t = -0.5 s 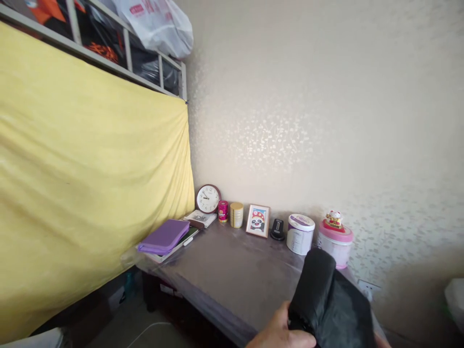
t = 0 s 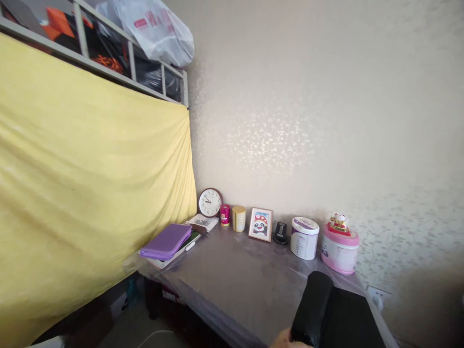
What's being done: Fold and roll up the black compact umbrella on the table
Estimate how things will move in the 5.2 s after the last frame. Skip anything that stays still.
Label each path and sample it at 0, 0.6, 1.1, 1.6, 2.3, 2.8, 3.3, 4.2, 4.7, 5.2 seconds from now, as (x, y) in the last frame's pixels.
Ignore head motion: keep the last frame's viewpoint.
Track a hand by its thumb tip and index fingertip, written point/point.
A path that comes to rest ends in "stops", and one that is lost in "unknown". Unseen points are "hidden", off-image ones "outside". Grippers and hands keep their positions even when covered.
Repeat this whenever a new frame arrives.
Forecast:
black compact umbrella: (333, 328) (333, 345) (329, 342) (318, 335) (319, 334) (319, 332) (319, 339) (315, 331) (312, 330) (312, 326)

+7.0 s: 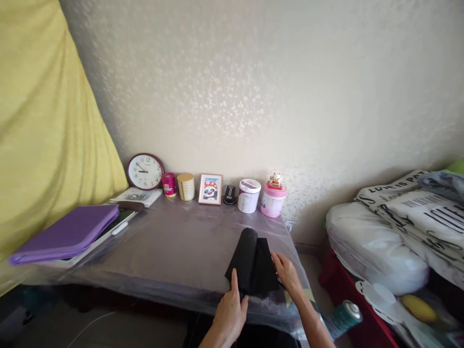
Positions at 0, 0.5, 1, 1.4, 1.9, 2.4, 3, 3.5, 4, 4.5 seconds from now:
black compact umbrella: (251, 264) (248, 262) (247, 262) (245, 262) (246, 262) (246, 261) (246, 263) (245, 261) stops
right hand: (273, 254)/(268, 257) (264, 254)/(263, 251) (247, 249)/(247, 244) (243, 250)/(238, 250) (239, 257)/(232, 254) (242, 255)/(235, 253) (269, 232)/(263, 232) (262, 245)/(257, 242) (254, 241)/(250, 244) (245, 241)/(251, 239)

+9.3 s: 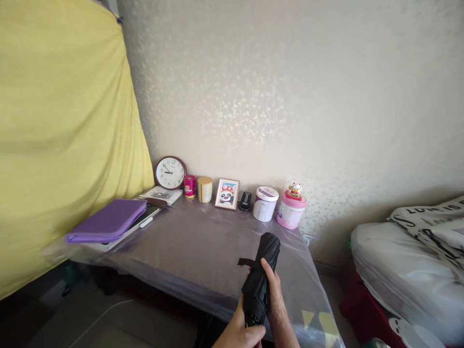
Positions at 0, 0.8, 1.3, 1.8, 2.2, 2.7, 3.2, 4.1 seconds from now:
black compact umbrella: (260, 278) (253, 278) stops
left hand: (262, 329)/(254, 293) (234, 313)/(240, 273) (231, 307)/(244, 278) (233, 314)/(242, 279) (235, 321)/(238, 281) (233, 324)/(239, 282) (233, 321)/(240, 280) (235, 301)/(233, 280)
right hand: (263, 263)/(258, 262) (255, 264)/(254, 264) (256, 269)/(255, 270) (252, 268)/(251, 268) (256, 258)/(255, 264) (253, 266)/(244, 262) (255, 268)/(246, 268) (299, 285)/(295, 282)

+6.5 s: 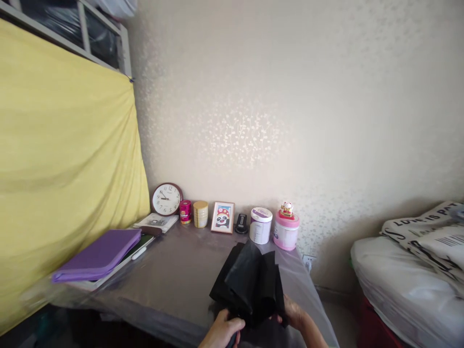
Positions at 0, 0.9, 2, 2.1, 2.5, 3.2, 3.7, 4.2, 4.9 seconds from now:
black compact umbrella: (248, 283) (265, 305) (264, 316) (264, 314) (265, 313) (264, 316) (267, 316) (266, 310) (262, 310)
left hand: (243, 321)/(242, 324) (243, 345)/(240, 311) outside/(240, 324) outside/(242, 317) outside/(249, 319) outside/(243, 322) outside/(238, 318) outside/(239, 317) outside/(241, 318)
right hand: (269, 293)/(271, 310) (308, 298)/(304, 295) (249, 276)/(247, 279) (249, 276)/(248, 280) (250, 286)/(246, 288) (262, 269)/(260, 274) (283, 281)/(280, 276) (294, 310)/(295, 311) (248, 281)/(249, 277)

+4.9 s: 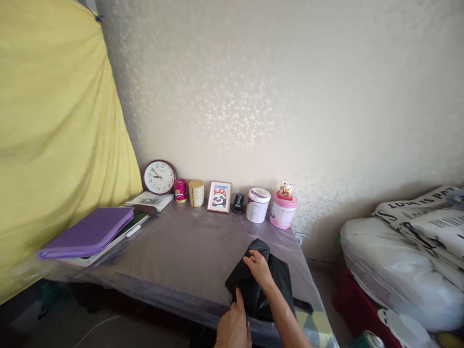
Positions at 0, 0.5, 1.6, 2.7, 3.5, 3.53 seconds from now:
left hand: (243, 326)/(238, 289) (249, 330)/(244, 284) (243, 322)/(236, 287) stops
right hand: (245, 257)/(246, 253) (243, 261)/(241, 258) (258, 240)/(255, 242) (291, 278)/(288, 284) (256, 246)/(256, 244) (255, 247)/(254, 245)

